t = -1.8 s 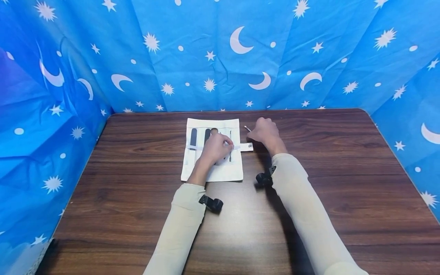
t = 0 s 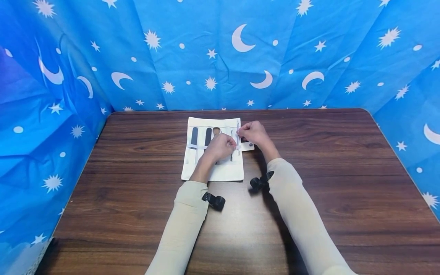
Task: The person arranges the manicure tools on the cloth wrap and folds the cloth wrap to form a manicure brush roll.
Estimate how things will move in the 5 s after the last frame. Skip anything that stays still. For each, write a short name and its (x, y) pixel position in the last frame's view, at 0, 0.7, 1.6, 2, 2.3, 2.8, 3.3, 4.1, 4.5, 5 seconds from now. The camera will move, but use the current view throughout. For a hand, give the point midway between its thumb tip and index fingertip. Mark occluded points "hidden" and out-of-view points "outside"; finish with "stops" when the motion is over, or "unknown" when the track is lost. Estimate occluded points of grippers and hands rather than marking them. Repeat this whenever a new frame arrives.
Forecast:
white cloth wrap: (213, 149) (214, 149) (214, 150) (214, 149) (217, 153) (236, 155) (238, 152) (238, 148) stops
silver metal cuticle pusher: (232, 145) (232, 145) (232, 145) (232, 145) (234, 146) (236, 137) stops
thin silver manicure stick: (238, 137) (239, 146) (237, 150) (237, 150) (239, 146) (239, 133) (236, 132) stops
left hand: (238, 147) (238, 147) (196, 118) (197, 117) (193, 128) (201, 166) (204, 164) (212, 157) (211, 154) (213, 146)
right hand: (242, 132) (242, 141) (253, 167) (239, 185) (251, 178) (274, 138) (269, 132) (270, 166) (277, 151) (271, 144)

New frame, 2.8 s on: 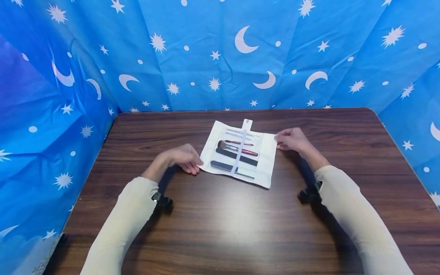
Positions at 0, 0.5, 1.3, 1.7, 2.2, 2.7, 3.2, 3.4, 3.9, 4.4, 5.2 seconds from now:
white cloth wrap: (240, 154) (242, 152) (241, 147) (241, 145) stops
left hand: (205, 166) (208, 164) (216, 156) (215, 154) (217, 145) (220, 155) (217, 151) (216, 150) (216, 140) (235, 140) (238, 143)
right hand: (277, 138) (272, 132) (273, 165) (281, 151) (274, 143) (272, 156) (272, 152) (274, 148) (275, 142) (274, 136) (245, 126)

